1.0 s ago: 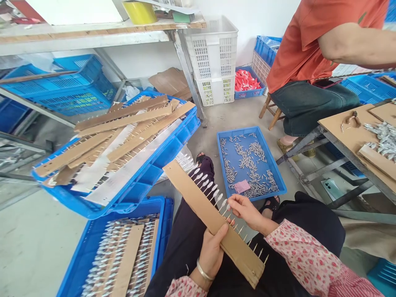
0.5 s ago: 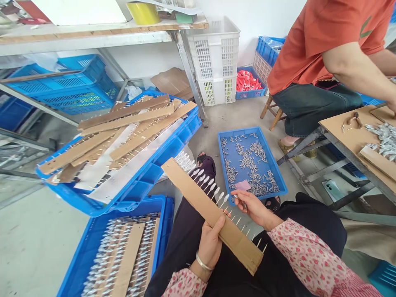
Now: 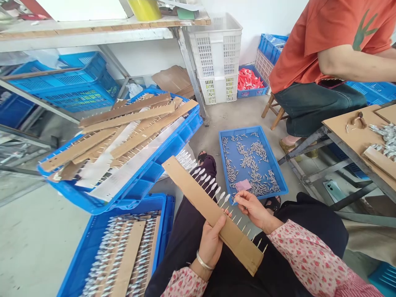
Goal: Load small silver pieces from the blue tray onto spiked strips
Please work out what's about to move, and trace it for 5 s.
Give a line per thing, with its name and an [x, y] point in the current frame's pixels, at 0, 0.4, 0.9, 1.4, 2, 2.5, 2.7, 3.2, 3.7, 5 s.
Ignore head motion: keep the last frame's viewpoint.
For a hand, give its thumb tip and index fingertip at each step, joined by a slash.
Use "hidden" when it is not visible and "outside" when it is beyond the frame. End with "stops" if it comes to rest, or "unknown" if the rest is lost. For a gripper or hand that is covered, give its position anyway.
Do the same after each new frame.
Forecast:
small silver piece: [234, 199] [233, 203] [229, 205] [228, 205] hidden hidden hidden hidden hidden hidden
small silver piece: hidden hidden hidden hidden [237, 198] [236, 199] [234, 202] [233, 202] [230, 202] hidden
right hand: [236, 198]/[238, 199] [233, 198]/[236, 200] [230, 203]/[234, 205] [228, 204]/[232, 205] [238, 195]/[239, 193] [238, 200]/[238, 199] [235, 200]/[239, 199] [233, 203]/[237, 202] [230, 203]/[233, 201] [262, 182]/[263, 183]

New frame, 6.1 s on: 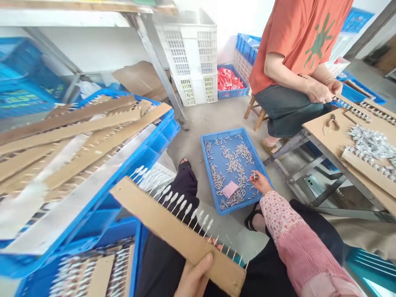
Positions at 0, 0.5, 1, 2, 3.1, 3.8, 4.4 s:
cardboard strip with spikes: [176, 238] [183, 247] [184, 245] [185, 246] [185, 247] [184, 249] [184, 245]
bunch of small silver pieces: [254, 177] [236, 212] [225, 227] [222, 231] [221, 242] [223, 240] [229, 228]
left hand: [213, 252]/[211, 241] [205, 250]/[210, 243] [205, 248]/[212, 242] [207, 247]/[209, 244] [207, 247]/[209, 247] [213, 257]/[214, 249] [211, 252]/[211, 243]
right hand: [255, 168]/[253, 171] [234, 206]/[231, 202] [221, 221]/[216, 217] [217, 227]/[216, 224] [212, 233]/[213, 233] [214, 230]/[215, 233] [225, 220]/[223, 215]

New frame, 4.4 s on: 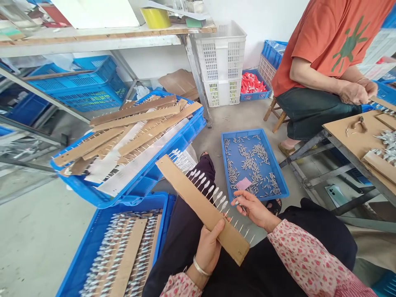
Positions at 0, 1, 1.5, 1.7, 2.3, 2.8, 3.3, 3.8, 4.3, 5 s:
bunch of small silver pieces: [240, 205] [242, 200] [241, 202] [244, 198] [242, 201] [242, 203] [242, 204] [241, 205] [243, 202] hidden
small silver piece: [234, 202] [233, 205] [230, 207] [235, 203] [232, 207] [229, 211] [228, 211] [232, 206] stops
small silver piece: hidden hidden hidden hidden hidden hidden hidden hidden [240, 199] [237, 210]
right hand: [237, 198]/[235, 196] [235, 201]/[235, 203] [233, 204]/[233, 203] [237, 199]/[235, 199] [234, 203]/[233, 204] [231, 204]/[231, 211] [229, 205]/[229, 210] [237, 196]/[236, 199] [241, 194]/[241, 199] [238, 205]/[240, 209]

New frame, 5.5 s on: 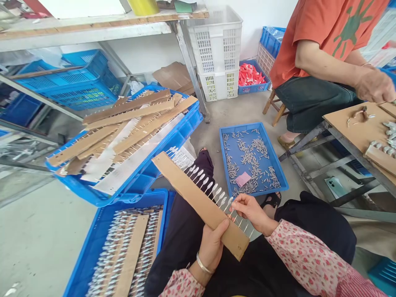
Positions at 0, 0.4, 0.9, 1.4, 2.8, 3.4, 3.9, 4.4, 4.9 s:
left hand: [229, 219]/[227, 215] [229, 219]/[226, 215] [229, 219]/[226, 215] [229, 218]/[226, 216] [233, 222]/[232, 216] [233, 222]/[234, 217] [234, 221]/[232, 220] [234, 225]/[234, 219] [237, 227]/[237, 219]
right hand: [231, 204]/[236, 205] [232, 202]/[237, 204] [229, 205]/[235, 208] [228, 208]/[234, 210] [243, 200]/[245, 206] [240, 202]/[244, 207] [236, 207]/[240, 212] [235, 206]/[238, 210] [245, 197]/[244, 191]

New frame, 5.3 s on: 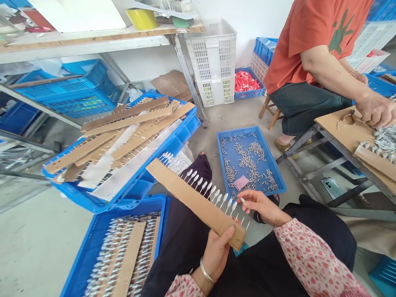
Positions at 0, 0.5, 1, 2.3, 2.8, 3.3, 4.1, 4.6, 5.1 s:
cardboard strip with spikes: [196, 204] [196, 204] [196, 203] [194, 203] [181, 191] [171, 182] [193, 207] [195, 198] [192, 201]
small silver piece: [243, 200] [244, 204] [241, 206] [238, 211] hidden hidden hidden hidden hidden
small silver piece: hidden hidden hidden hidden hidden hidden [249, 193] [254, 164] [246, 205]
right hand: [243, 204]/[238, 197] [243, 196]/[242, 204] [241, 198]/[240, 206] [239, 200]/[235, 211] [262, 181]/[264, 181] [253, 194]/[254, 192] [246, 191]/[247, 191] [254, 165]/[254, 165] [249, 202]/[248, 204]

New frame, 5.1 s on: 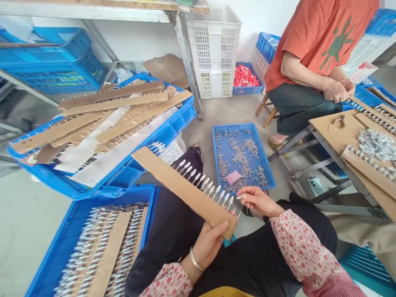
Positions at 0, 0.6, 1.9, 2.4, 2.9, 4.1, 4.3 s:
small silver piece: [239, 197] [236, 199] [237, 199] [237, 199] [235, 200] [233, 207] [233, 205]
right hand: [242, 195]/[240, 197] [236, 200]/[236, 198] [237, 196]/[236, 195] [237, 196]/[237, 197] [235, 198]/[236, 199] [231, 207]/[235, 207] [232, 204]/[235, 204]

